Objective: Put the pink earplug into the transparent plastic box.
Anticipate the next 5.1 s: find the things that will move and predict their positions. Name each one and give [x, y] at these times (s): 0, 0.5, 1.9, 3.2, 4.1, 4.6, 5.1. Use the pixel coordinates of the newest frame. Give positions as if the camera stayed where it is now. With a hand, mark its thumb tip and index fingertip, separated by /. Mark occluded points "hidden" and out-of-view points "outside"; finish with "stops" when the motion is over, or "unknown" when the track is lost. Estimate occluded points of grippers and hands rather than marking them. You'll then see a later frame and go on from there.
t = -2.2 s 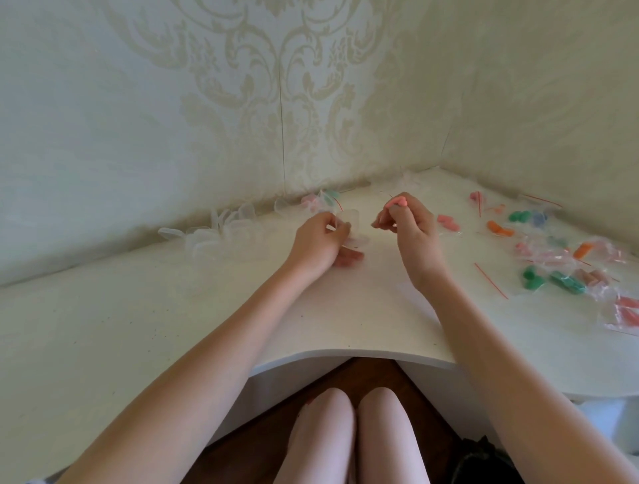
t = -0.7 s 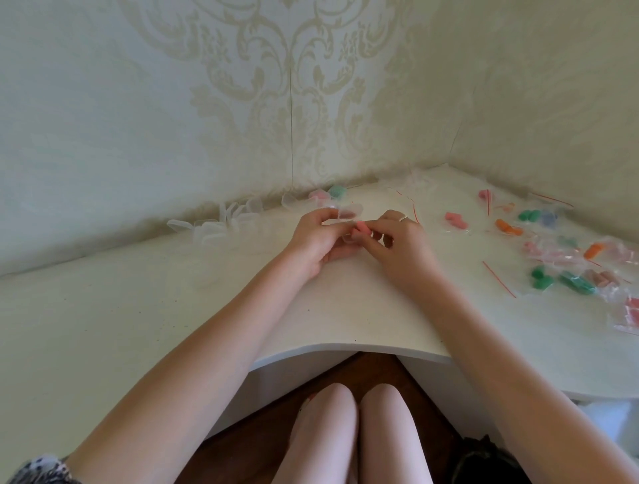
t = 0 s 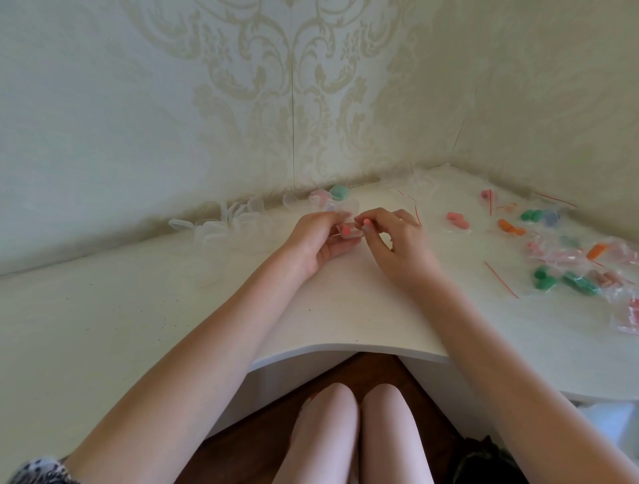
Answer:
clear plastic earplug box: [346, 226] [353, 222] [352, 221] [353, 229] [374, 220] [386, 204] [356, 208]
pair of pink earplugs: [347, 231] [355, 228] hidden [353, 230] [374, 220] [364, 213] [356, 208]
empty clear zip bag with red seal: [340, 208] [340, 208] [340, 208] [340, 208] [340, 208] [340, 208] [323, 189]
left hand: [348, 220]/[354, 215] [366, 232]/[363, 216] [362, 228]/[363, 217] [357, 227]/[363, 223] [336, 203]/[344, 220] [324, 227]/[330, 215] [318, 200]/[307, 199]
right hand: [368, 224]/[358, 222] [373, 215]/[376, 215] [359, 222]/[362, 219] [362, 235]/[356, 206] [377, 215]/[373, 217] [388, 207]/[380, 203] [358, 209]/[351, 202]

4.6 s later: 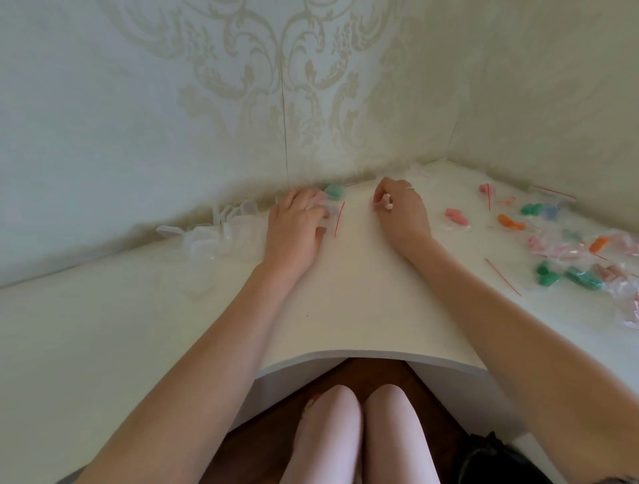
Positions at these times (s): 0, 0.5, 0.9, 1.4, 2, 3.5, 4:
clear plastic earplug box: [382, 203] [352, 207] [332, 203] [323, 205] stops
pair of pink earplugs: [361, 212] [352, 207] [333, 204] [323, 205] stops
clear zip bag with red seal: [444, 215] [444, 215] [444, 215] [444, 215] [419, 212] [358, 222] [364, 227]
empty clear zip bag with red seal: [329, 216] [316, 194] [322, 193] [345, 190] [370, 186] stops
left hand: [320, 227]/[326, 216] [313, 201]/[301, 199] [323, 211]/[316, 202] [296, 231]/[302, 209] [324, 221]/[331, 211] [358, 217]/[358, 222] [362, 219]/[365, 225]
right hand: [385, 206]/[376, 201] [354, 208]/[347, 201] [328, 201]/[323, 184] [363, 198]/[342, 171] [432, 212]/[420, 208] [359, 223]/[359, 222] [370, 223]/[362, 219]

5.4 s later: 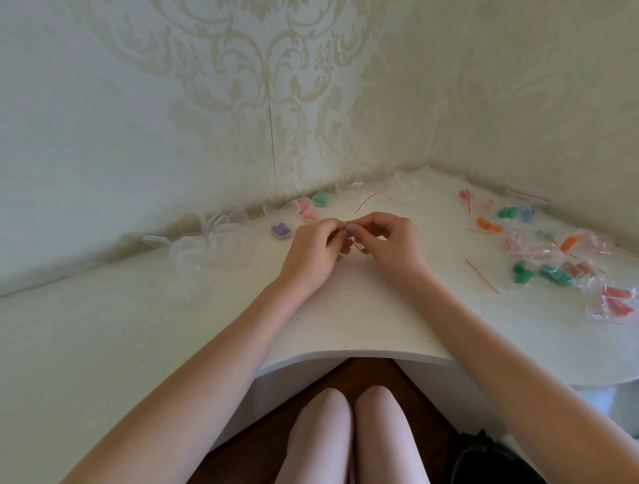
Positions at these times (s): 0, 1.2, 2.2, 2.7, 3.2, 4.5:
pair of pink earplugs: hidden hidden hidden hidden [343, 210] [348, 227]
clear zip bag with red seal: [351, 237] [345, 231] [347, 234] [349, 231] [350, 216] [357, 232]
left hand: [342, 230]/[350, 240] [336, 228]/[341, 237] [340, 229]/[336, 242] [341, 226]/[336, 243] [346, 231]/[338, 238] [343, 229]/[333, 229]
right hand: [350, 226]/[346, 229] [346, 230]/[346, 227] [348, 236]/[353, 218] [364, 230]/[361, 229] [372, 225]/[358, 192] [341, 233]/[340, 230]

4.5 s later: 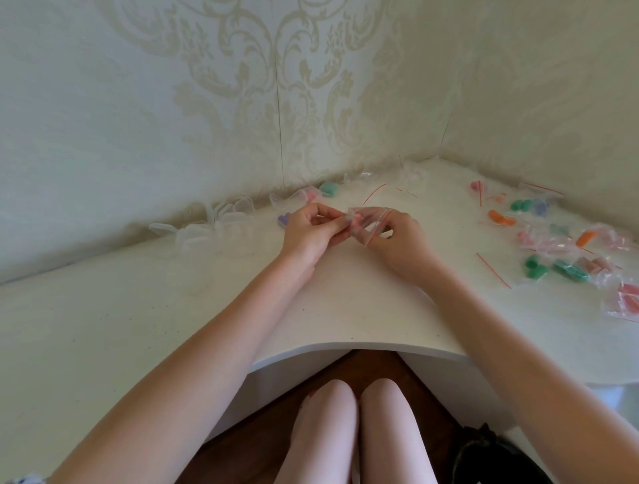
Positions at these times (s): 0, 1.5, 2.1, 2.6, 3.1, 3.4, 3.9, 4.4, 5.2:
pair of pink earplugs: [356, 218] [368, 216] [412, 192] [403, 204] [395, 207] [394, 210] [394, 209] [373, 207] [359, 215]
clear zip bag with red seal: [366, 223] [377, 218] [367, 172] stops
clear plastic earplug box: [283, 201] [283, 201] [283, 201] [283, 201] hidden hidden hidden [354, 210] [360, 224]
left hand: [351, 220]/[341, 219] [318, 218]/[328, 211] [333, 208]/[333, 194] [324, 204]/[333, 192] [283, 213]/[281, 206] [278, 202]/[277, 198] [281, 196]/[286, 187] [356, 213]/[354, 209] [357, 204]/[374, 216]
right hand: [349, 223]/[348, 221] [369, 220]/[366, 223] [412, 194]/[407, 193] [399, 206]/[392, 199] [397, 210]/[381, 206] [393, 212]/[378, 209] [388, 215]/[374, 205] [362, 212]/[360, 201] [363, 222]/[355, 210]

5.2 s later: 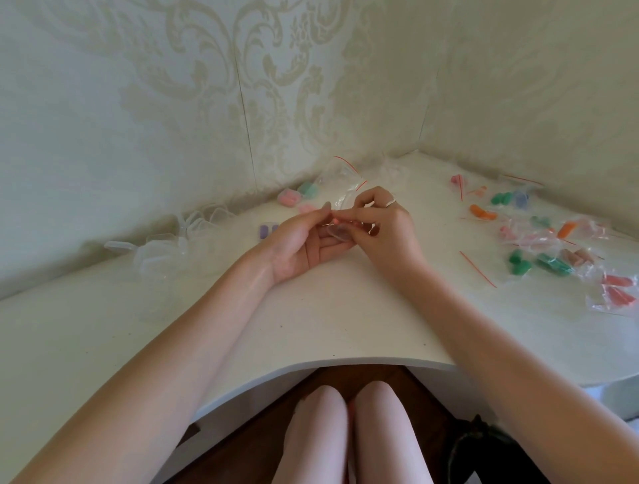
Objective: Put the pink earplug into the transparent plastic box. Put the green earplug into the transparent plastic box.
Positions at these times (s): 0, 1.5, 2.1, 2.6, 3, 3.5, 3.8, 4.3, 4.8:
clear plastic earplug box: [336, 230] [341, 222] [335, 221] [344, 219] [338, 215] [331, 209] stops
pair of green earplugs: [501, 199] [501, 199] [501, 199] [501, 199] [501, 199] [501, 199] [501, 199] [426, 204] [351, 210]
clear zip bag with red seal: [497, 199] [497, 199] [497, 199] [497, 199] [497, 199] [497, 199] [497, 199] [429, 207] [362, 216]
left hand: [334, 207]/[352, 219] [343, 219]/[351, 213] [346, 226]/[352, 221] [329, 209]/[338, 219] [316, 210]/[315, 225] [289, 224]/[295, 216] [303, 228]/[318, 224] [319, 226]/[335, 228] [362, 219]/[341, 195]
right hand: [341, 225]/[332, 213] [366, 192]/[357, 183] [347, 210]/[351, 209] [345, 207]/[354, 205] [323, 213]/[319, 208] [393, 202]/[384, 183] [463, 223]/[482, 193] [462, 220]/[448, 209] [387, 203]/[380, 190]

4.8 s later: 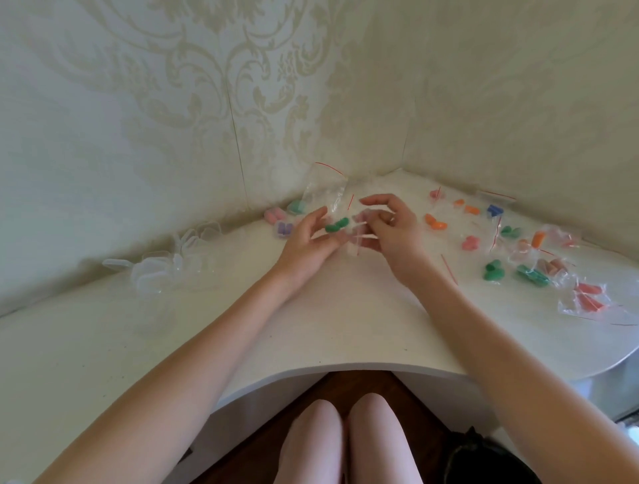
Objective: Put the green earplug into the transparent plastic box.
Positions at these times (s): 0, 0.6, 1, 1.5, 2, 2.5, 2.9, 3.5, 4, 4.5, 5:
pair of green earplugs: [337, 225] [315, 218] [329, 225] hidden hidden hidden [321, 220] [324, 215] [332, 225] [332, 225] [336, 222]
clear zip bag with red seal: [347, 231] [335, 223] [344, 225] [337, 230] [340, 236] [346, 233] [334, 225] [342, 222] [344, 229] stops
left hand: [347, 233]/[328, 211] [321, 226]/[308, 217] [306, 219]/[295, 217] [336, 220]/[327, 230] [334, 228]/[331, 237] [334, 238]/[326, 253] [337, 238]/[329, 251] [317, 224]/[319, 221] [325, 232]/[324, 230] [326, 233]/[322, 232] [329, 229]/[330, 227]
right hand: [370, 217]/[363, 206] [356, 224]/[351, 227] [361, 220]/[359, 222] [333, 231]/[347, 239] [340, 230]/[354, 236] [359, 221]/[367, 227] [358, 241]/[331, 222] [349, 233]/[334, 221] [350, 231]/[331, 213] [337, 229]/[328, 224] [332, 234]/[331, 216]

